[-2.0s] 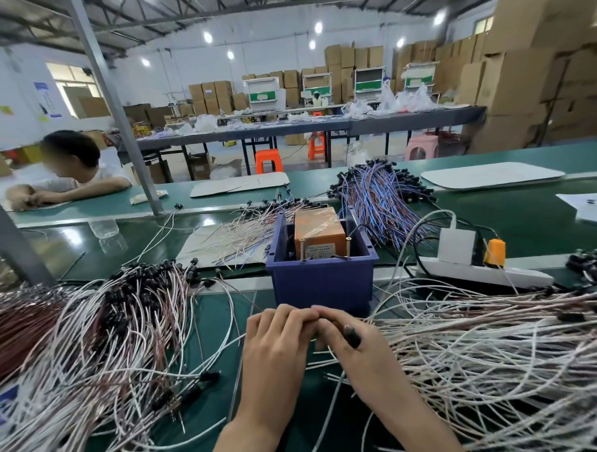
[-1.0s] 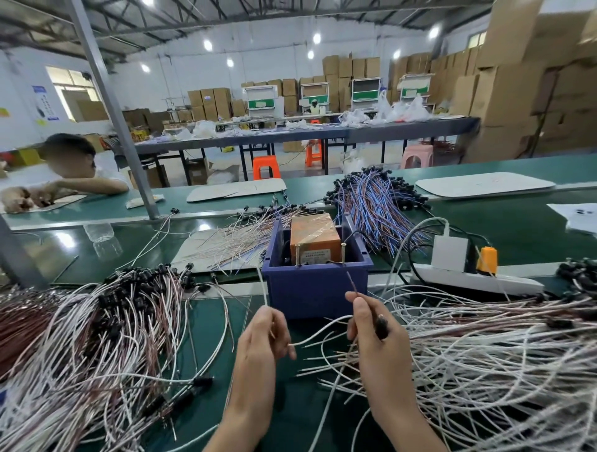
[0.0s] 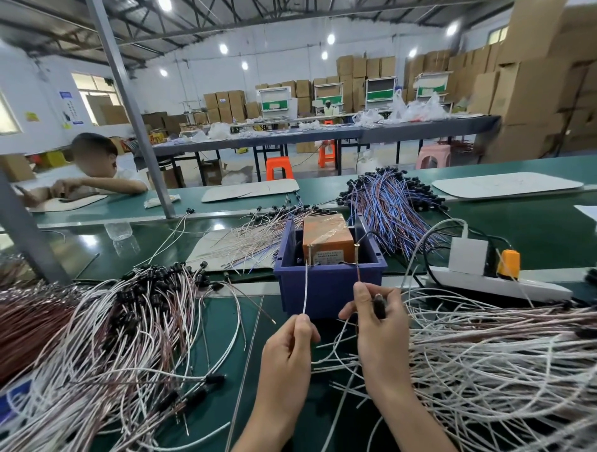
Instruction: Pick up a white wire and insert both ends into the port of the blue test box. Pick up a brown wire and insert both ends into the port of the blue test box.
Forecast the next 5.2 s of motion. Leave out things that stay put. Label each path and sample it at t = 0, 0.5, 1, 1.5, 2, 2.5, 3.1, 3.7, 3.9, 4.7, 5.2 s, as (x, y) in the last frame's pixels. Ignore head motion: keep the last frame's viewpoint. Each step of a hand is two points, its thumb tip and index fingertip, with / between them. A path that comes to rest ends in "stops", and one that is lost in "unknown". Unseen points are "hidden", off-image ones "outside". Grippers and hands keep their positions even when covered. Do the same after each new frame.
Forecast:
white and brown wire with black bulb socket: (343, 328) (343, 325) (345, 316) (524, 240) hidden hidden hidden hidden hidden hidden hidden
white and brown wire with black bulb socket: hidden hidden hidden hidden hidden (347, 300) (307, 295) (317, 304) (315, 308) (335, 315) (350, 325)
left hand: (305, 314)/(315, 346) (307, 317)/(320, 344) (269, 312)/(288, 320) (241, 318)/(249, 335) (201, 378)/(199, 375) (332, 316)/(332, 305) (302, 299)/(298, 280) (257, 263)/(270, 261) (241, 268)/(270, 279) (276, 284)/(302, 277) (313, 307)/(316, 348)
right hand: (362, 283)/(359, 289) (361, 286)/(354, 293) (383, 281)/(373, 287) (498, 225)/(529, 218) (404, 284)/(409, 253) (372, 246)/(345, 265) (325, 316)/(304, 307) (342, 315)/(324, 315) (347, 314)/(325, 314) (365, 314)/(350, 313) (379, 302)/(362, 314)

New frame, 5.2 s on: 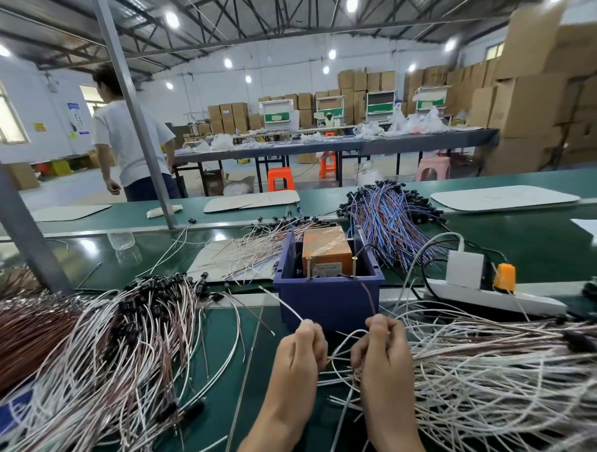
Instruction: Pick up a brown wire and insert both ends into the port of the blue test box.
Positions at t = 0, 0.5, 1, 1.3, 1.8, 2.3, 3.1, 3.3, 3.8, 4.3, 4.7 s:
white and brown wire with black bulb socket: (347, 337) (335, 335) (333, 328) (335, 324) stops
left hand: (311, 319)/(314, 360) (296, 312)/(315, 301) (294, 311)/(295, 350) (304, 307)/(304, 347) (307, 308)/(301, 346) (308, 309)/(308, 348) (308, 307)/(309, 346) (308, 305)/(312, 346) (309, 305)/(308, 345) (311, 304)/(309, 343) (312, 304)/(305, 340)
right hand: (376, 315)/(360, 326) (363, 307)/(350, 310) (367, 295)/(351, 302) (362, 294)/(349, 301) (358, 289)/(345, 297) (356, 290)/(344, 300) (355, 291)/(342, 300) (355, 290)/(342, 300) (353, 291)/(340, 299) (358, 290)/(348, 299) (359, 290)/(352, 302)

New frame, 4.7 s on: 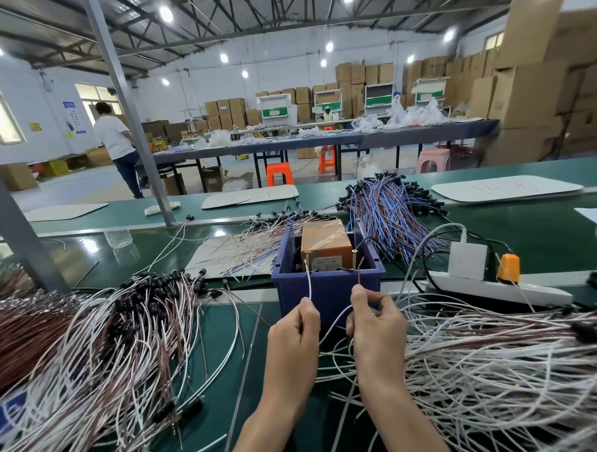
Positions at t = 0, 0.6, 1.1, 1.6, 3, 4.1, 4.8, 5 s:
white and brown wire with black bulb socket: (338, 317) (334, 314) (334, 311) (345, 342) (380, 285) (325, 350) stops
left hand: (311, 299)/(304, 336) (309, 298)/(307, 338) (302, 296)/(307, 336) (313, 311)/(333, 323) (285, 279)/(294, 266) (280, 281)/(293, 275) stops
right hand: (358, 283)/(352, 296) (352, 279)/(345, 291) (354, 275)/(340, 287) (408, 282)/(333, 289) (382, 259)/(376, 260) (375, 272)/(361, 272) stops

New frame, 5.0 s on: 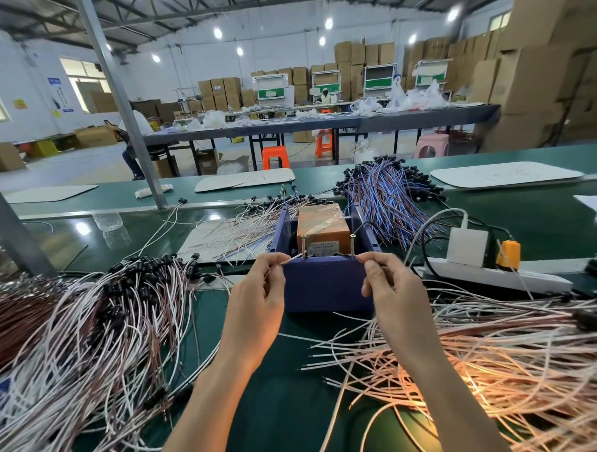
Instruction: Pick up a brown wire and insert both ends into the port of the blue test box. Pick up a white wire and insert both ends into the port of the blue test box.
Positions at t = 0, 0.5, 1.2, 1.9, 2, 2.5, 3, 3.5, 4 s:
white and brown wire with black bulb socket: (322, 340) (376, 233) (561, 126) hidden hidden hidden hidden hidden hidden
white and brown wire with black bulb socket: hidden hidden hidden hidden hidden (230, 314) (230, 306) (308, 228) (314, 251)
left hand: (277, 266)/(291, 261) (386, 191)/(392, 194) (481, 68)/(504, 71) (253, 285)/(234, 313) (199, 297)/(179, 325) (199, 286)/(194, 286) (199, 263)/(189, 277) (303, 241)/(308, 247) (312, 245)/(317, 242)
right hand: (371, 261)/(358, 256) (362, 222)/(345, 228) outside (391, 282)/(377, 270) (332, 294)/(321, 286) (273, 319)/(263, 321) (304, 295)/(288, 302) (333, 181)/(312, 183) (321, 259)/(308, 246)

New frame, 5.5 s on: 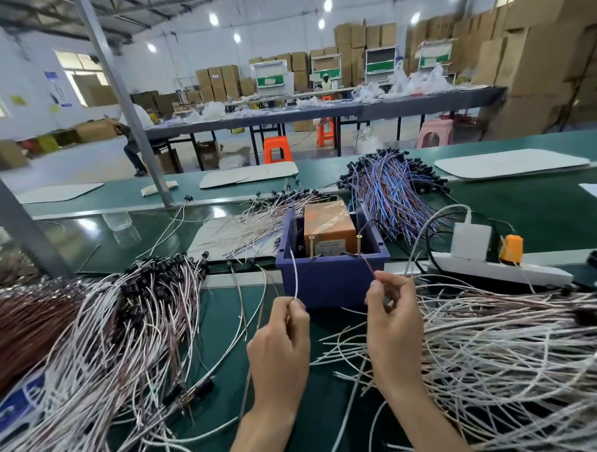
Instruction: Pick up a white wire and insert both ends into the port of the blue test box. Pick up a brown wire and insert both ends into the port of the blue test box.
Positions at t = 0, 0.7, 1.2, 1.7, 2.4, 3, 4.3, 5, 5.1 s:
white and brown wire with black bulb socket: (350, 331) (347, 332) (348, 329) (376, 305) (582, 342) hidden hidden hidden hidden
white and brown wire with black bulb socket: hidden hidden hidden hidden hidden hidden hidden (356, 278) (365, 270)
left hand: (296, 302)/(304, 315) (305, 309)/(308, 325) (294, 307)/(304, 319) (274, 289)/(288, 287) (414, 284)/(428, 322) (207, 293)/(208, 313) (208, 259)/(210, 267) (256, 282)/(256, 283) (267, 267)/(272, 279)
right hand: (373, 281)/(372, 277) (372, 274)/(370, 270) (372, 276)/(368, 272) (507, 233)/(483, 230) outside (279, 329)/(272, 336) (298, 286)/(280, 293) (451, 197)/(422, 184) (467, 200)/(438, 184)

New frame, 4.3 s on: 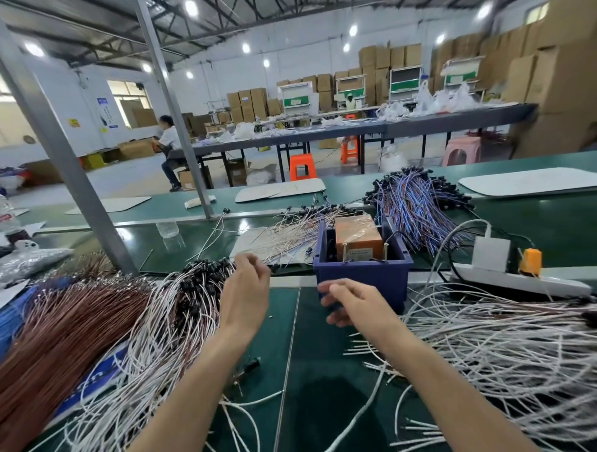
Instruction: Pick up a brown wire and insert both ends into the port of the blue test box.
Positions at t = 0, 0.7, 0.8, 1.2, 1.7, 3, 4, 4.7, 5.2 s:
white and brown wire with black bulb socket: hidden (384, 275) (392, 268) (404, 265) (414, 317) (384, 335) (374, 327) (379, 326) outside
left hand: (258, 259)/(259, 265) (301, 275)/(299, 278) (311, 263)/(314, 274) (366, 264)/(381, 270) (377, 299)/(393, 297) (330, 293)/(338, 287) (332, 296)/(337, 297) (303, 296)/(304, 291) (304, 295)/(307, 287)
right hand: (333, 284)/(318, 289) (464, 210)/(439, 199) (477, 213)/(452, 199) (481, 238)/(454, 224) (394, 285)/(384, 317) (417, 287)/(414, 283) (394, 280)/(393, 290) (445, 268)/(420, 269) outside

